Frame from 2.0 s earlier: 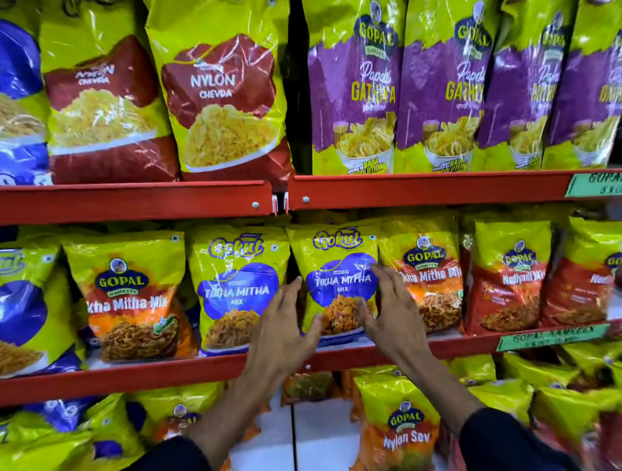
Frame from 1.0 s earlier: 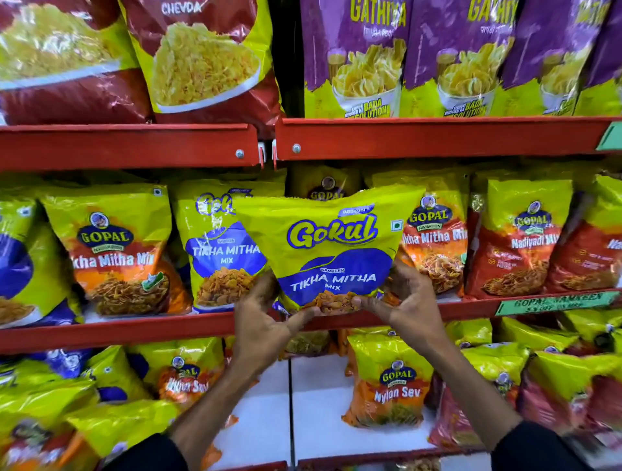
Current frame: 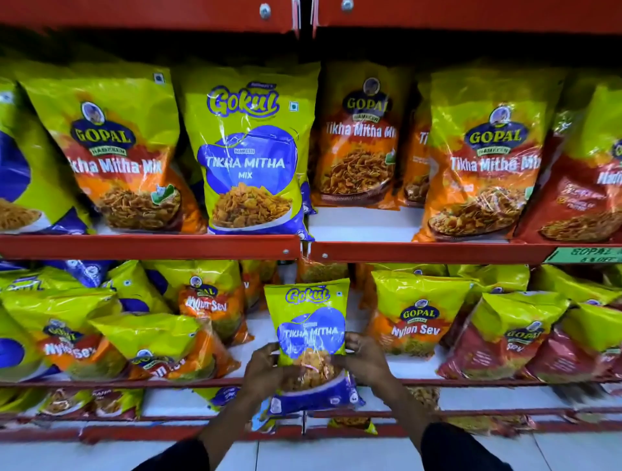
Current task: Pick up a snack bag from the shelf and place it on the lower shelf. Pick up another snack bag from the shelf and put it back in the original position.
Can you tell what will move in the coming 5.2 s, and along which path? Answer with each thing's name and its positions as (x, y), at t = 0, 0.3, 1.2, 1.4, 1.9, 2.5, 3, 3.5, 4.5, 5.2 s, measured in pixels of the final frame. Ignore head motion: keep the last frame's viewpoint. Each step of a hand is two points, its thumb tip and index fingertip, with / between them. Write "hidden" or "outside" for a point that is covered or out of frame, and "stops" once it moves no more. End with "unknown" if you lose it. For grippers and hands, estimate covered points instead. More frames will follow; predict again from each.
green and blue Gokul Tikha Mitha Mix bag: (311, 345) (311, 326) (309, 321) stops
green and orange Gopal Tikha Mitha Mix bag: (112, 155) (112, 155) (112, 155) (112, 155) (134, 159) (93, 132) (256, 200) (331, 182) (371, 164) (373, 162)
left hand: (303, 382)/(291, 357) (301, 340)/(295, 332) (184, 251)/(157, 200) (125, 220)/(87, 172) (118, 199)/(112, 182) (62, 201)/(47, 154) (222, 257)/(219, 220) (305, 230)/(295, 206) (354, 190)/(326, 162) (325, 117)/(317, 118)
right hand: (330, 366)/(330, 347) (323, 333)/(323, 323) (233, 242)/(228, 184) (171, 213)/(171, 155) (137, 191)/(163, 163) (112, 194)/(137, 157) (286, 238)/(294, 206) (366, 214)/(368, 188) (401, 173)/(409, 153) (447, 120)/(449, 111)

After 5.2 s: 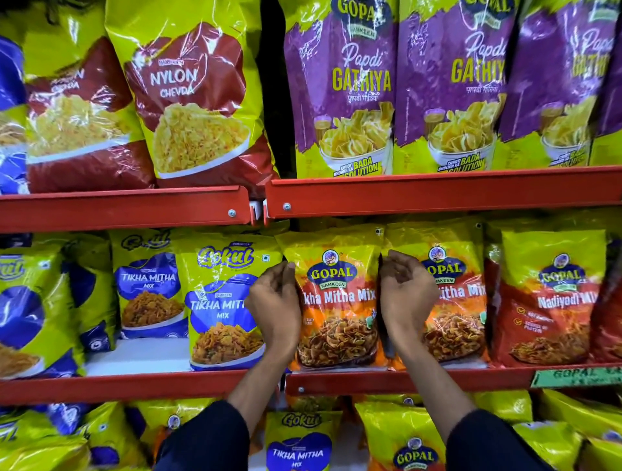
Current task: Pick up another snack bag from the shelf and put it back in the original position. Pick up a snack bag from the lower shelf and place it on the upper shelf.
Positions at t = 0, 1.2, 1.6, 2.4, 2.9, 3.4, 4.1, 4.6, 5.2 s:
green and blue Gokul Tikha Mitha Mix bag: (300, 450) (300, 450) outside outside (210, 365) (113, 323) (139, 305) (122, 309) (119, 306)
left hand: (290, 265)/(285, 263) outside/(269, 438) outside outside (158, 453)/(160, 401) (71, 376)/(73, 349) (109, 339)/(110, 323) (85, 289)/(96, 286) (94, 297)/(96, 265)
right hand: (391, 261)/(392, 253) (326, 454)/(312, 413) outside outside (224, 452)/(235, 395) (117, 374)/(128, 340) (135, 339)/(156, 315) (141, 301)/(160, 296) (118, 290)/(119, 250)

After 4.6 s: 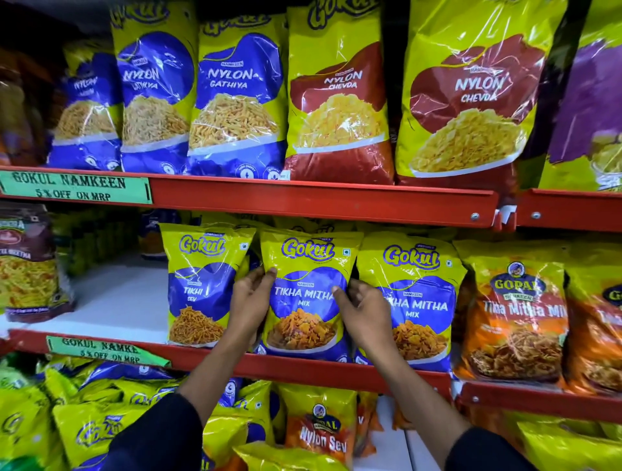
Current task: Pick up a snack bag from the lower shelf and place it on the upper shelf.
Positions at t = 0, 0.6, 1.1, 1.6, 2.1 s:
left hand: (273, 272)/(276, 270) (289, 281)/(290, 251) (299, 308)/(292, 270) (316, 319)/(311, 281) (422, 344)/(412, 302)
right hand: (333, 290)/(340, 287) (318, 277)/(321, 239) (347, 291)/(358, 252) (376, 315)/(387, 277) (489, 341)/(511, 305)

